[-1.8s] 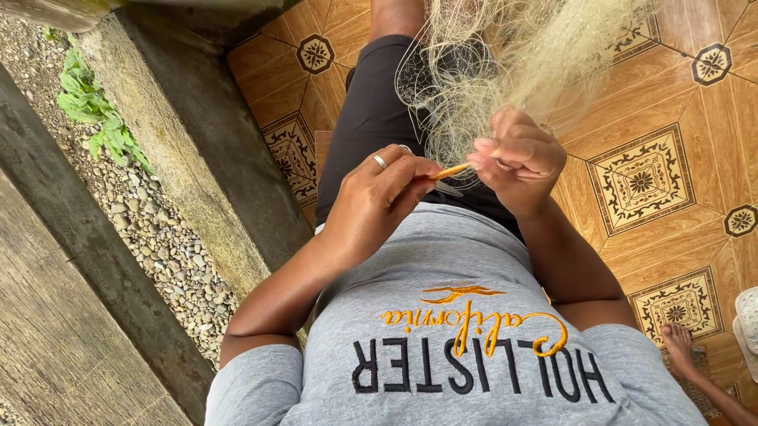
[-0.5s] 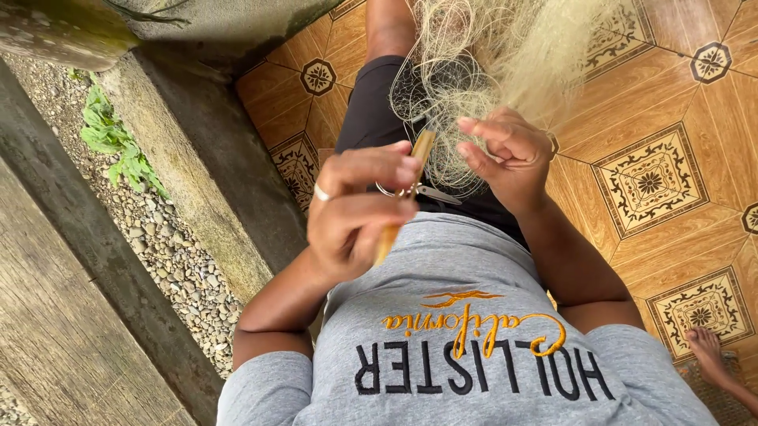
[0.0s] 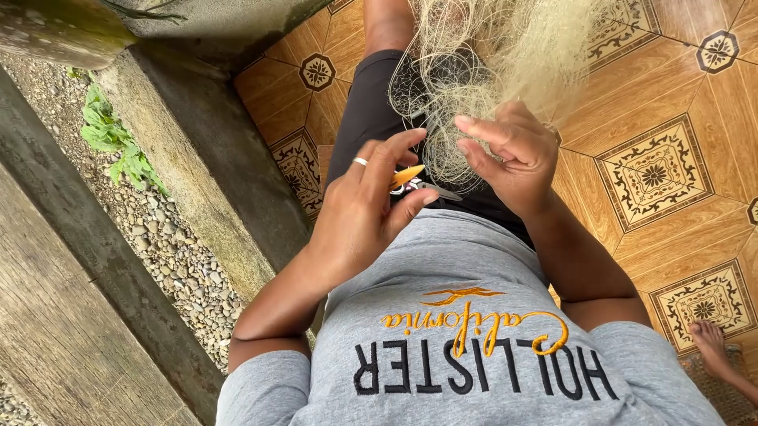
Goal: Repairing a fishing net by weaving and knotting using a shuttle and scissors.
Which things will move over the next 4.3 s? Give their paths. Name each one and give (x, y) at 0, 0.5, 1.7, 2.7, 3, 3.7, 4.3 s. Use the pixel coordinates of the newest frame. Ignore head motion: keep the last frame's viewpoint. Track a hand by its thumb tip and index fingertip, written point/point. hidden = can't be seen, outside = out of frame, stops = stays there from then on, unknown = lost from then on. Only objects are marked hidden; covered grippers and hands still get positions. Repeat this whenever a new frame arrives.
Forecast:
yellow wooden netting shuttle: (403, 176) (401, 215) (365, 181) (439, 168) (438, 165) (466, 167) (428, 156)
left hand: (437, 190)/(418, 127) (418, 215)/(409, 211) (383, 202)/(370, 121) (428, 165)/(431, 166) (426, 163)/(426, 163) (449, 178)/(452, 159) (469, 153)/(481, 143)
right hand: (461, 142)/(461, 118) (460, 143)/(462, 121) (480, 149)/(483, 117) (457, 181)/(452, 150) (460, 180)/(458, 151) (449, 188)/(448, 159) (443, 162)/(462, 155)

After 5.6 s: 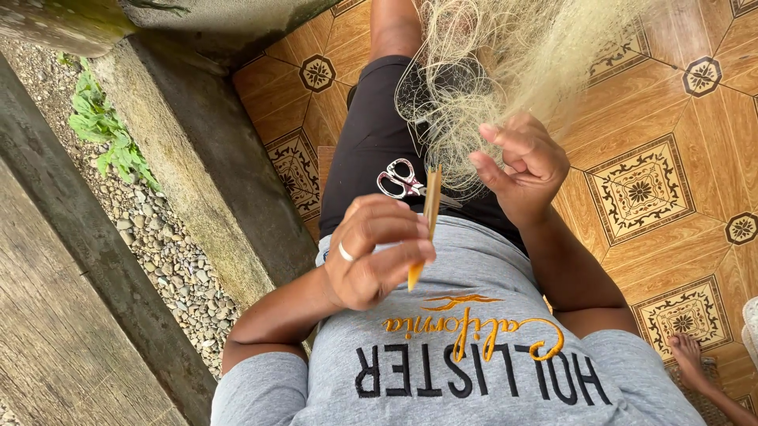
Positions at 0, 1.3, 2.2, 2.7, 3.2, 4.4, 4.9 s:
yellow wooden netting shuttle: (429, 219) (460, 151) (418, 186) (407, 279) (428, 185) (397, 161) (451, 217)
left hand: (424, 270)/(434, 249) (438, 166)/(453, 145) (452, 209)/(406, 114) (447, 299)/(430, 281) (447, 189)/(421, 183) (427, 148)/(393, 183) (470, 196)/(436, 218)
right hand: (472, 154)/(481, 131) (451, 196)/(444, 186) (480, 140)/(494, 113) (474, 141)/(481, 117) (474, 142)/(478, 117) (469, 166)/(465, 152) (513, 153)/(519, 134)

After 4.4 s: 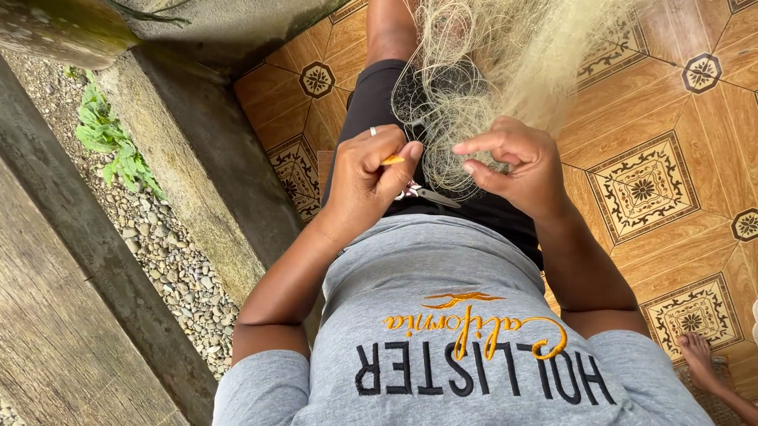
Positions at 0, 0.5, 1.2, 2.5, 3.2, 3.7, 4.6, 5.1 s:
yellow wooden netting shuttle: (392, 160) (447, 214) (393, 165) (376, 137) (409, 157) stops
silver scissors: (420, 192) (420, 192) (420, 192) (420, 192) (420, 192) (410, 201) (451, 202) (448, 195)
pale nylon fishing net: (503, 71) (505, 71) (507, 73) (506, 73) (504, 86) (515, 71) (544, 28) (534, 30)
left hand: (421, 146)/(388, 181) (465, 193)/(432, 215) (420, 150)/(387, 186) (392, 131)/(422, 110) (405, 161)/(391, 133) (380, 189)/(386, 199) (447, 228)/(442, 198) (448, 217)/(442, 188)
right hand: (465, 163)/(460, 150) (506, 149)/(512, 131) (477, 162)/(464, 148) (490, 139)/(484, 137) (496, 147)/(491, 147) (507, 147)/(504, 146) (509, 145)/(504, 144) (494, 154)/(491, 154)

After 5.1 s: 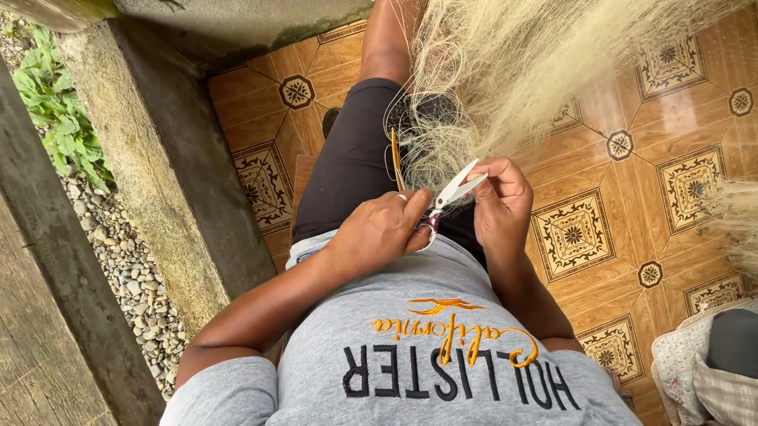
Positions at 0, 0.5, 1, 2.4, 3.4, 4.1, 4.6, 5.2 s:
yellow wooden netting shuttle: (397, 162) (397, 162) (397, 162) (402, 163) (398, 148) (390, 136) (343, 137) (373, 194)
silver scissors: (438, 205) (437, 201) (437, 200) (408, 185) stops
pale nylon fishing net: (527, 69) (525, 69) (521, 71) (513, 91) (509, 97) (510, 104) stops
left hand: (427, 229)/(425, 200) (425, 225)/(428, 198) (425, 226)/(428, 202) (395, 151)/(383, 145) (383, 119)/(373, 123) (360, 106)/(356, 108) (305, 116)/(311, 113) (389, 136)/(398, 142)
right hand: (478, 174)/(473, 175) (478, 176)/(478, 178) (476, 177)/(479, 181) (512, 182)/(510, 182) (533, 167)/(531, 168) (536, 161)/(536, 164) (541, 170)/(545, 170) (594, 131)/(597, 124)

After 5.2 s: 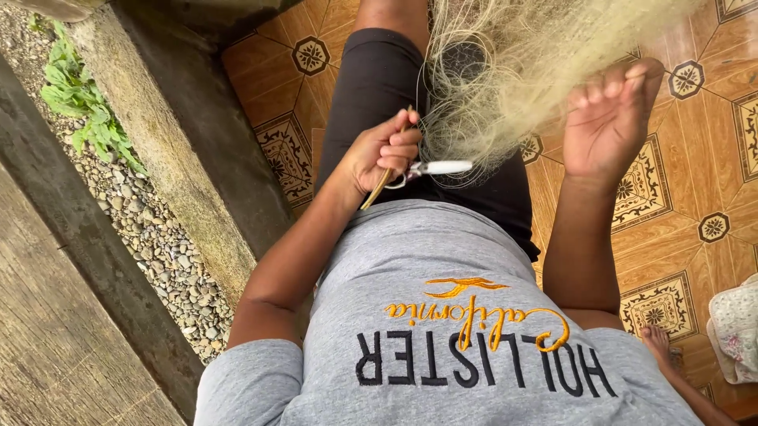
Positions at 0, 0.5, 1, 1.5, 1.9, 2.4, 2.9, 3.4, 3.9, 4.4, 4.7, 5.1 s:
yellow wooden netting shuttle: (386, 175) (408, 175) (445, 222) (450, 213) (451, 223) (412, 159) (348, 155) (349, 146) (338, 145) (325, 148) (302, 152) (422, 190)
silver scissors: (423, 168) (423, 168) (423, 168) (423, 168) (423, 168) (423, 168) (423, 168) (448, 176) (441, 164) (434, 170) (434, 169) (437, 200)
pale nylon fishing net: (527, 66) (533, 71) (525, 73) (526, 76) (539, 74) (531, 78) (538, 82) (528, 84) (523, 85) (526, 86) (529, 80) (529, 80)
left hand: (399, 111)/(409, 116) (415, 97)/(426, 118) (439, 173)/(451, 233) (463, 248)/(476, 207) (463, 234)/(458, 226) (449, 159)/(440, 195) (421, 145)/(415, 156) (423, 183)/(415, 166) (410, 179)/(410, 134) (410, 183)/(396, 161) (399, 186)/(382, 158) (425, 199)/(403, 202)
right hand: (634, 83)/(637, 74) (429, 184)/(444, 159) (448, 167)/(448, 161) (452, 166)/(459, 161) (458, 165)/(465, 159) (451, 178)/(449, 164) (446, 178)/(447, 168) (460, 208)/(461, 155) (462, 199)/(458, 145) (471, 183)/(469, 161) (484, 180)/(482, 151) (444, 189)/(438, 185)

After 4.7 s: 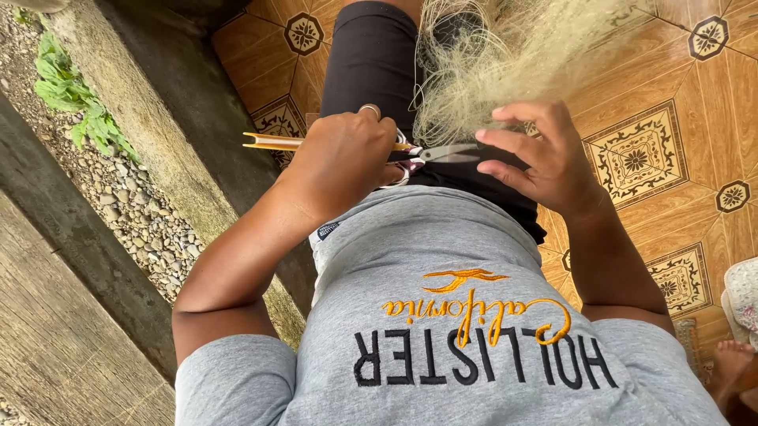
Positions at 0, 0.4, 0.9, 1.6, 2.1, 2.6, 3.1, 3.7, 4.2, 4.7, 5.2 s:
yellow wooden netting shuttle: (290, 143) (416, 177) (405, 124) (394, 97) (352, 71) (362, 221) (347, 163) (330, 126) (320, 127) (327, 164) (374, 108)
silver scissors: (424, 155) (428, 189) (488, 201) (409, 183) (413, 174) stops
pale nylon fishing net: (509, 62) (509, 62) (509, 62) (509, 62) (509, 62) (509, 62) (509, 62) (509, 62) (509, 62) (498, 47) (506, 53)
left hand: (392, 174)/(374, 147) (419, 187)/(398, 191) (417, 135)/(410, 136) (433, 123)/(428, 102) (383, 51)/(415, 58) (404, 237)/(417, 243) (395, 171)/(401, 152) (366, 113)/(336, 128) (358, 108)/(327, 131) (377, 149)/(342, 168) (429, 91)/(395, 117)
right hand: (480, 165)/(476, 134) (439, 176)/(432, 171) (492, 210)/(492, 199) (422, 189)/(415, 183) (457, 168)/(453, 163) (488, 95)/(491, 60) (457, 113)/(450, 116) (467, 116)/(455, 111) (479, 104)/(479, 83) (453, 72)/(455, 37) (583, 55)/(566, 44)

